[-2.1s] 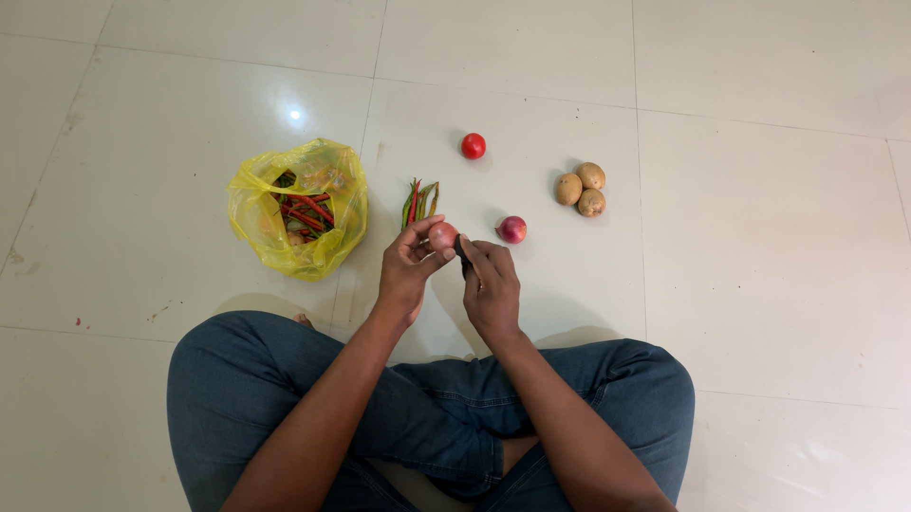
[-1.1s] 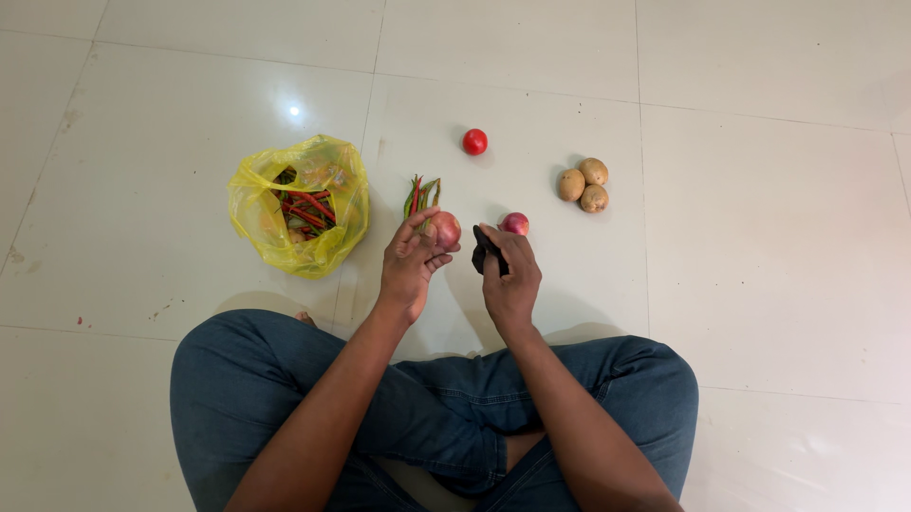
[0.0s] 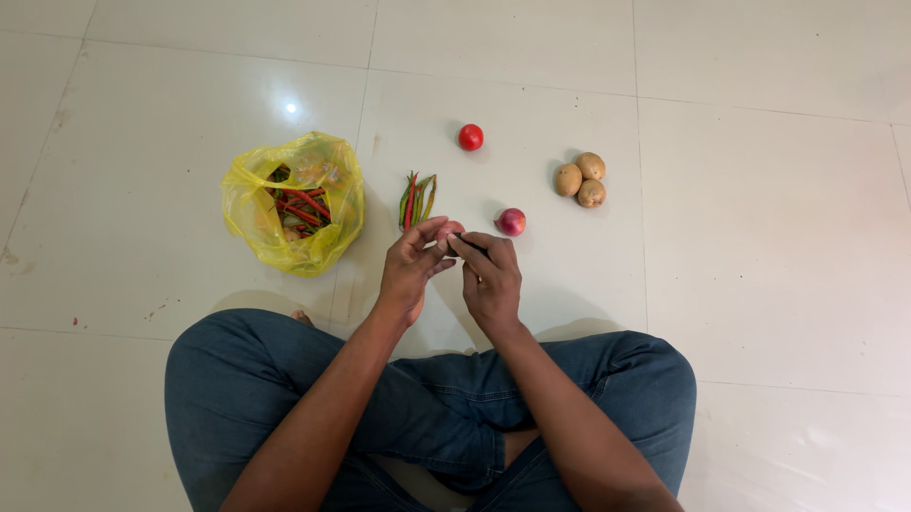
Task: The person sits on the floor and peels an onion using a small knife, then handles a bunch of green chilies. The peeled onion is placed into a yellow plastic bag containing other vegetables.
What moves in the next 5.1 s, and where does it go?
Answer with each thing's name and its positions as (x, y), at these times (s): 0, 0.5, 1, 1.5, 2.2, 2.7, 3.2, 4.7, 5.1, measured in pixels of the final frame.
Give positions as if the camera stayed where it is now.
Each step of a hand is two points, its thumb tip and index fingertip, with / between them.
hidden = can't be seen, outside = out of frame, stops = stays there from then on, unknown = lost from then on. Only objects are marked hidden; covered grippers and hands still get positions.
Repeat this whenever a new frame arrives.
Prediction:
black cloth: (457, 247) (478, 252) (466, 245) (466, 246) (467, 248) (465, 249) hidden (481, 247) (463, 258)
left hand: (445, 242)/(442, 221) (451, 259)/(455, 225) (452, 258)/(454, 226) (450, 250)/(450, 225) (450, 256)/(449, 227) (452, 260)/(452, 225) (445, 248)/(442, 220) (459, 261)/(454, 224) (453, 258)/(445, 222)
right hand: (473, 257)/(458, 236) (484, 248)/(472, 223) (478, 250)/(465, 232) (473, 255)/(459, 234) (474, 252)/(462, 231) (475, 249)/(462, 230) (466, 256)/(453, 236) (481, 243)/(470, 226) (469, 255)/(456, 242)

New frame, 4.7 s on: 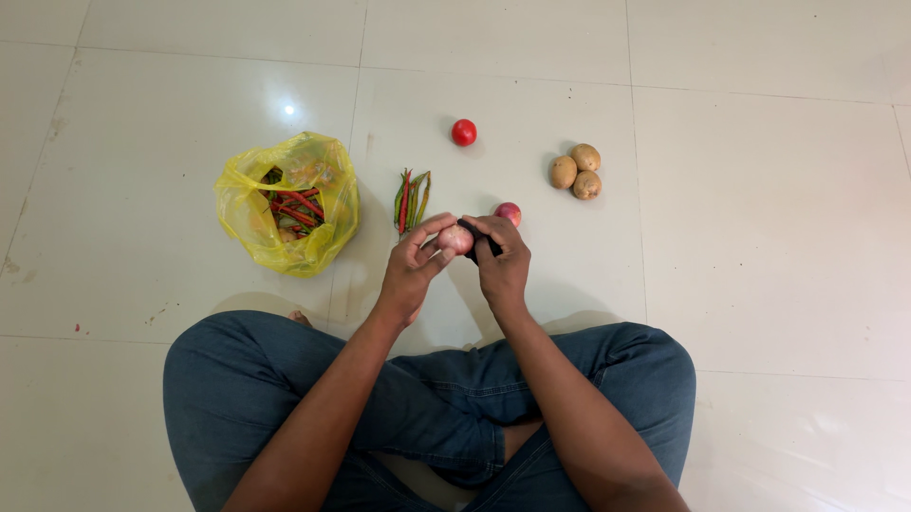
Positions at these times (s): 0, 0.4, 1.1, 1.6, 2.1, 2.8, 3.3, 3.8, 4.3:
black cloth: (480, 242) (461, 253) (473, 247) (479, 243) (476, 242) (476, 251) (475, 255) (476, 239) (468, 247)
left hand: (457, 256)/(452, 219) (452, 253)/(442, 217) (457, 255)/(450, 218) (450, 249)/(450, 222) (453, 249)/(441, 216) (431, 234)/(445, 218) (434, 230)/(453, 229) (437, 228)/(451, 216) (451, 249)/(449, 223)
right hand: (480, 238)/(468, 221) (467, 250)/(453, 237) (480, 244)/(469, 229) (486, 240)/(476, 221) (482, 243)/(470, 223) (481, 245)/(470, 232) (476, 244)/(460, 229) (482, 239)/(474, 213) (477, 249)/(463, 226)

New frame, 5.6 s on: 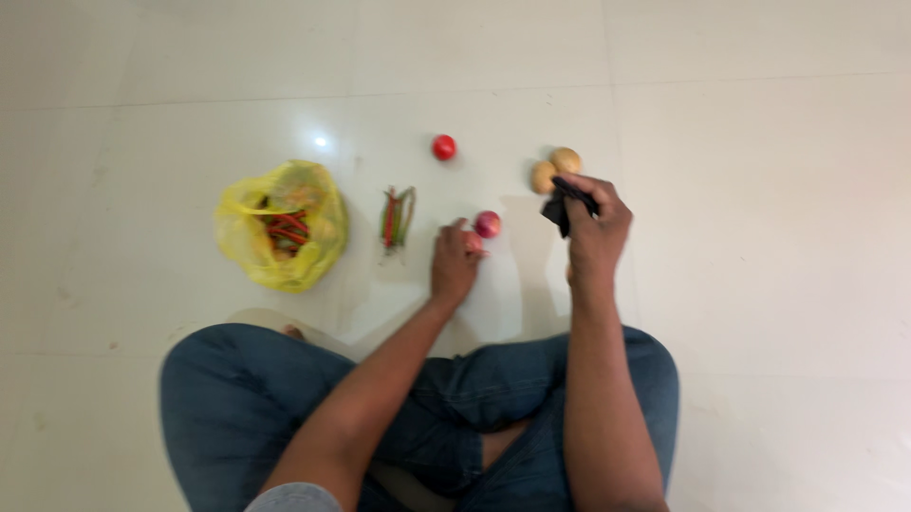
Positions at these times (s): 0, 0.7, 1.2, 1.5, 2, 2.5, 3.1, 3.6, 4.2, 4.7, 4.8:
black cloth: (567, 205) (540, 214) (533, 218) (516, 228) (497, 230) (498, 231) (495, 231) stops
bunch of red and green chilies: hidden hidden hidden hidden hidden hidden hidden (287, 185) (280, 190) (275, 201) (269, 203)
left hand: (488, 255)/(464, 221) (503, 242)/(503, 212) (356, 211)/(353, 210) (294, 201)/(301, 199) (286, 200)/(298, 193) (318, 221)/(297, 170) (288, 200)/(279, 192) (281, 203)/(268, 196) (273, 209)/(273, 208) (253, 219)/(256, 212) (247, 221)/(247, 217)
right hand: (571, 197)/(567, 182) (544, 204)/(535, 188) (536, 211)/(531, 190) (518, 220)/(515, 203) (500, 222)/(494, 208) (501, 226)/(495, 212) (495, 224)/(489, 209) (492, 225)/(485, 210) stops

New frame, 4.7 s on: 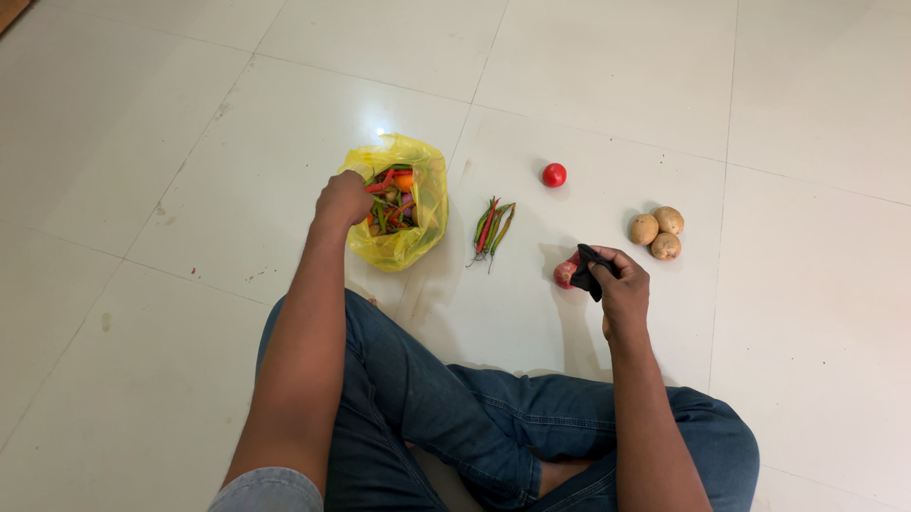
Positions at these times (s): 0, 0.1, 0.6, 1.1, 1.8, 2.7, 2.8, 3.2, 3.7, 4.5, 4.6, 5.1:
black cloth: (591, 270) (591, 271) (581, 274) (562, 265) (531, 284) (529, 291) (524, 280) (517, 287) hidden hidden hidden hidden
bunch of red and green chilies: (380, 189) (375, 190) (373, 195) (361, 206) (373, 236) (388, 191) (428, 215) (473, 237) (489, 266) (493, 275) stops
left hand: (358, 201)/(359, 195) (353, 201)/(351, 197) (354, 207)/(356, 190) (348, 217)/(351, 221) (351, 238)/(354, 238) (376, 212)/(390, 204) (412, 237)/(430, 219) (470, 252)/(480, 248) (495, 275)/(501, 273) (501, 281)/(500, 287) (501, 281)/(500, 287) (495, 266)/(502, 279)
right hand: (593, 265)/(588, 250) (592, 266)/(587, 251) (584, 269)/(578, 254) (584, 266)/(571, 252) (542, 287)/(521, 277) (543, 275)/(515, 273) (524, 269)/(514, 257) (513, 288)/(510, 281) (507, 286)/(509, 249) (521, 290)/(509, 252) stops

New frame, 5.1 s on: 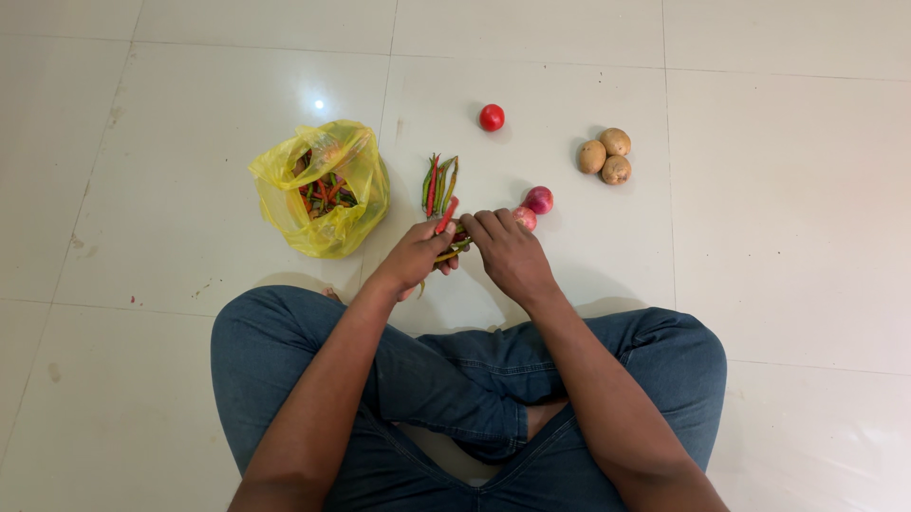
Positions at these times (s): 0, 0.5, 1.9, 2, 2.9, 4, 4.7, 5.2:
black cloth: hidden hidden hidden hidden hidden (491, 238) (499, 218) (497, 215)
bunch of red and green chilies: (451, 236) (466, 224) (475, 225) (472, 239) (478, 214) (427, 203) (453, 216) (433, 207)
long green chili: hidden hidden hidden hidden hidden (510, 221) (508, 208) (478, 176)
left hand: (454, 225)/(465, 237) (425, 206)/(443, 199) (487, 223)/(473, 219) (464, 206)/(453, 211) (465, 232)/(478, 213) (434, 195)/(435, 198) (483, 222)/(470, 226) (458, 212)/(453, 206)
right hand: (488, 245)/(467, 215) (494, 224)/(490, 207) (468, 241)/(466, 242) (460, 247)/(464, 251) (475, 227)/(474, 224) (495, 213)/(485, 217) (512, 197)/(491, 193) (500, 221)/(498, 192)

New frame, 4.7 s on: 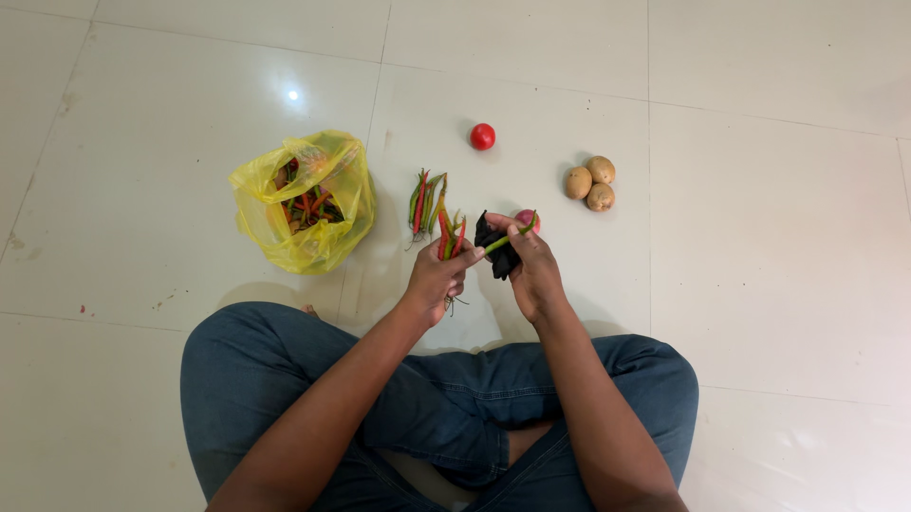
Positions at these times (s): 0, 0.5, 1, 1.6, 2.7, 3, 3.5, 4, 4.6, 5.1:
black cloth: (497, 246) (493, 242) (498, 241) (473, 243) (482, 235) (515, 218) (499, 226) (482, 236) (484, 238) (514, 219)
bunch of red and green chilies: (450, 242) (429, 230) (440, 241) (437, 236) (445, 237) stops
long green chili: (507, 238) (476, 202) (480, 215) (490, 217) (504, 229) (492, 235) (489, 238) (503, 223) (504, 220) (491, 235)
left hand: (481, 250)/(467, 253) (455, 237)/(449, 230) (474, 259)/(460, 244) (471, 252)/(465, 236) (471, 247)/(470, 249) (477, 256)/(469, 252) (473, 256)/(461, 248) (466, 243)/(460, 251) (472, 249)/(465, 243) (473, 253)/(467, 250)
right hand: (512, 227)/(490, 220) (497, 248)/(495, 218) (501, 231)/(499, 222) (479, 248)/(478, 223) (485, 239)/(484, 222) (514, 225)/(519, 208) (506, 225)/(503, 211) (480, 240)/(480, 222) (483, 242)/(484, 226) (511, 225)/(511, 212)

